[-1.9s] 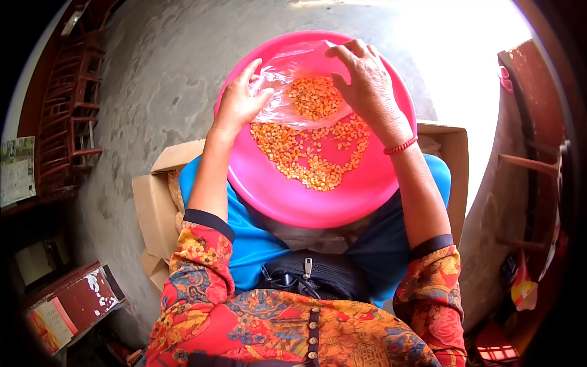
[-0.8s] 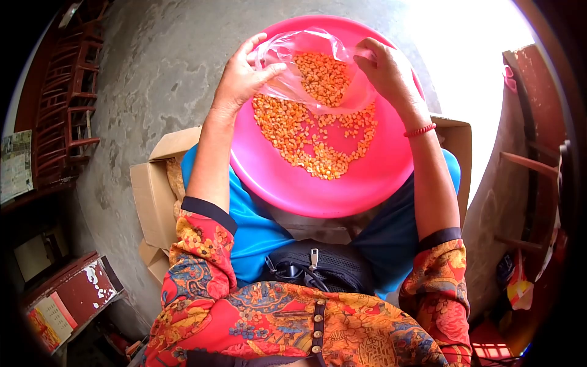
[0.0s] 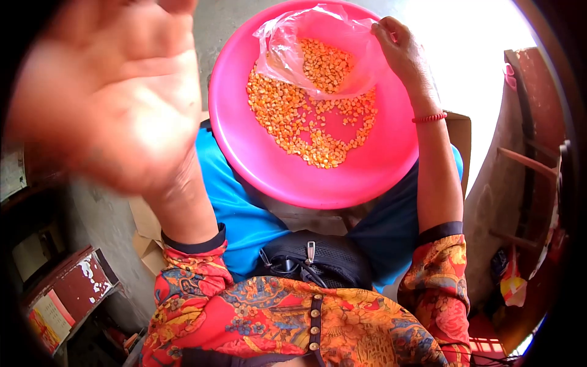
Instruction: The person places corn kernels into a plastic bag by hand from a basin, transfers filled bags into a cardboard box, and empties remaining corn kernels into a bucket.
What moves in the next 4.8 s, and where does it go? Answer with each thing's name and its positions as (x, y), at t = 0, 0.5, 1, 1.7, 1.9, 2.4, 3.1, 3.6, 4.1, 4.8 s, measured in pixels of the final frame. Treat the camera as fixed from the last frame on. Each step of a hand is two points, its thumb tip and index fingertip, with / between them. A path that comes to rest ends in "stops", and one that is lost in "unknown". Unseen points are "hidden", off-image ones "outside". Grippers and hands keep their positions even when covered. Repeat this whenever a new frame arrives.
clear plastic bag: (317, 53) (316, 57) (318, 59) (321, 57) (321, 59) (319, 62) (328, 71) stops
left hand: (200, 38)/outside (332, 284)/(420, 142) (325, 294)/(435, 76) (295, 53)/(287, 40) (286, 55)/(290, 44) (274, 34)/(276, 35) (309, 57)/(295, 44) (299, 46)/(294, 53) stops
right hand: (373, 27)/(377, 34) (373, 26)/(376, 32) (374, 25)/(377, 29) (365, 24)/(368, 30) (368, 28)/(373, 33) (366, 26)/(369, 31) (360, 29)/(361, 38) stops

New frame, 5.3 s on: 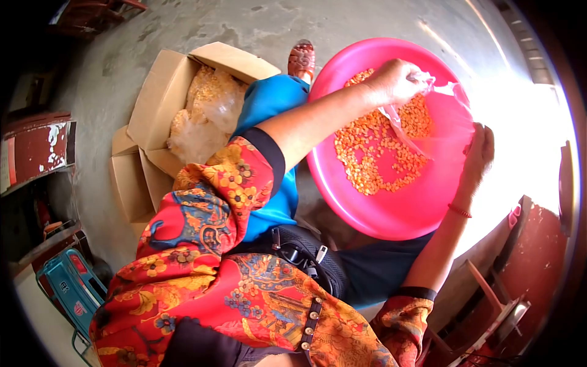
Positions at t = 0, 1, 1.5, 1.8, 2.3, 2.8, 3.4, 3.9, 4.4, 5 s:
right hand: (477, 126)/(472, 127) (339, 156)/(339, 148) (353, 187)/(350, 186) (393, 158)/(392, 150) (417, 138)/(413, 130) (358, 186)/(353, 178) (420, 136)/(415, 126) (375, 164)/(369, 148) (354, 184)/(348, 177) (433, 131)/(432, 120)

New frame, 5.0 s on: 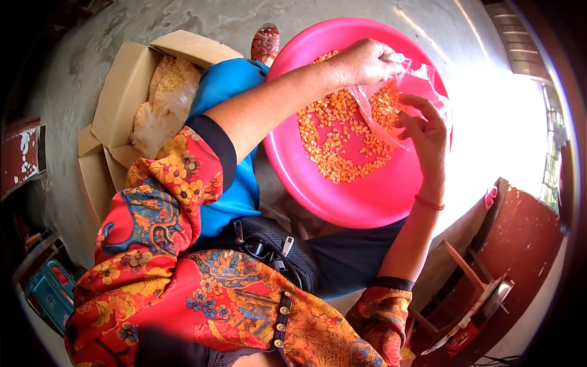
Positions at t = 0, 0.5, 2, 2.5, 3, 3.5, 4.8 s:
clear plastic bag: (396, 105) (400, 97) (394, 133) (385, 127) (374, 118) (395, 117) (351, 22)
left hand: (401, 70)/(395, 73) (400, 53)/(393, 57) (375, 137)/(402, 109) (368, 119)/(362, 120) (383, 128)/(390, 118) (374, 129)/(373, 125) outside/(386, 18)
right hand: (404, 113)/(403, 102) (441, 122)/(442, 106) (450, 135)/(441, 127) (413, 138)/(416, 125) (414, 120)/(407, 100) (384, 131)/(392, 115) (437, 116)/(433, 113)

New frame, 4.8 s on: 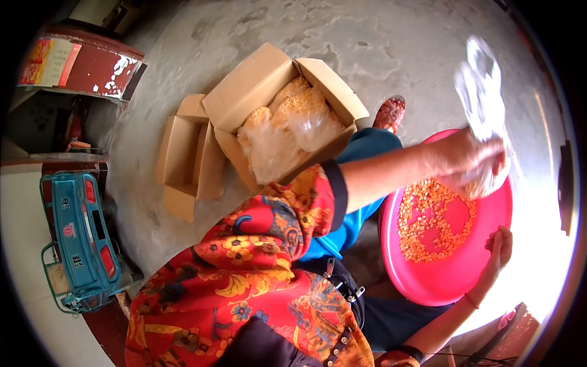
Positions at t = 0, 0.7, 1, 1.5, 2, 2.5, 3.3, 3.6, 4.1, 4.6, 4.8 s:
pink plastic basin: (445, 220) (446, 218) (446, 218) (456, 230) (453, 229) (448, 221) (442, 207) (441, 205) (436, 194) stops
clear plastic bag: (481, 151) (258, 128) (267, 130) stops
clear plastic bag: hidden hidden hidden hidden hidden hidden hidden hidden (391, 301) (403, 314) (418, 336)
left hand: (505, 143)/(502, 163) (252, 135)/(252, 135) (274, 174)/(269, 174) (319, 92)/(321, 90) (441, 137)/(455, 120) (439, 135)/(452, 119) (439, 134)/(453, 120) (440, 136)/(454, 121) (438, 135)/(452, 118) (441, 139)/(452, 120) (446, 143)/(458, 122)
right hand: (499, 232)/(497, 229) (492, 225)/(490, 223) (486, 226)/(485, 221) (483, 233)/(484, 227) (449, 236)/(450, 230) (488, 326)/(491, 319) (376, 296)/(378, 292) (377, 301)/(380, 298) (381, 310)/(384, 307) (395, 324)/(395, 323) (415, 344)/(416, 343)

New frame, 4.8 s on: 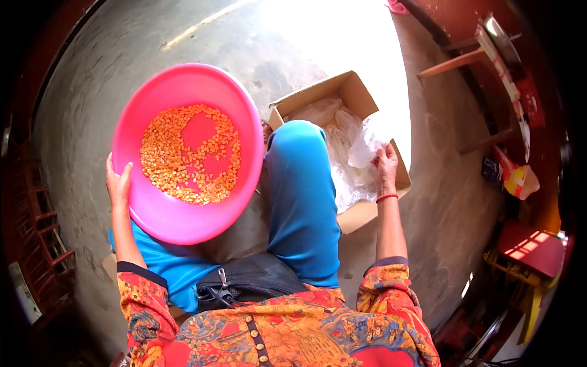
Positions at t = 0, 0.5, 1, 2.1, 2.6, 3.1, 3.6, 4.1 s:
pink plastic basin: (187, 154) (184, 159) (184, 159) (184, 159) (187, 159) (192, 153) (173, 153) (204, 148)
clear plastic bag: (367, 143) (141, 122) (144, 135) (135, 155) (111, 158) (126, 165) (125, 169) (123, 158)
left hand: (128, 163)/(113, 151) (82, 179)/(119, 148) (117, 158)/(120, 151) (120, 164)/(121, 151) (72, 189)/(76, 181) (115, 175)/(120, 175) (119, 179)/(123, 185) (107, 173)/(114, 173)
right hand: (379, 146)/(378, 143) (155, 131)/(153, 128) (180, 107)/(180, 102) (159, 102)/(160, 105) (174, 90)/(174, 79) (210, 86)/(216, 71) (121, 72)/(124, 64) (232, 94)/(242, 76)

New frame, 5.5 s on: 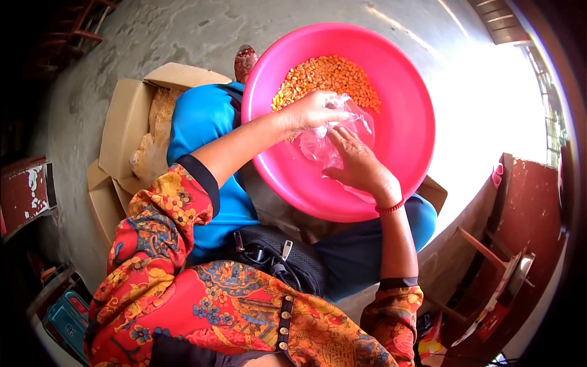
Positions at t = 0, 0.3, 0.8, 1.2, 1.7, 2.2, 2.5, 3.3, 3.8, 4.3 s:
clear plastic bag: (336, 136) (350, 126) (340, 146) (349, 151) (347, 148) (343, 162) (340, 162) (338, 155) (344, 158) (337, 159)
left hand: (346, 116)/(347, 112) (335, 74)/(344, 81) (342, 116)/(343, 110) (332, 123)/(333, 116) (320, 125)/(332, 124) (332, 138)/(335, 136) (322, 143)/(324, 141) (321, 130)/(325, 128) (323, 149)/(325, 146) (320, 135)/(321, 134)
right hand: (329, 163)/(330, 131) (341, 160)/(350, 159) (320, 163)/(324, 155) (333, 149)/(338, 125) (344, 160)/(349, 138) (319, 85)/(313, 62) (305, 86)/(304, 68) (339, 143)/(334, 139) (347, 85)/(360, 73) (345, 81)/(344, 79)

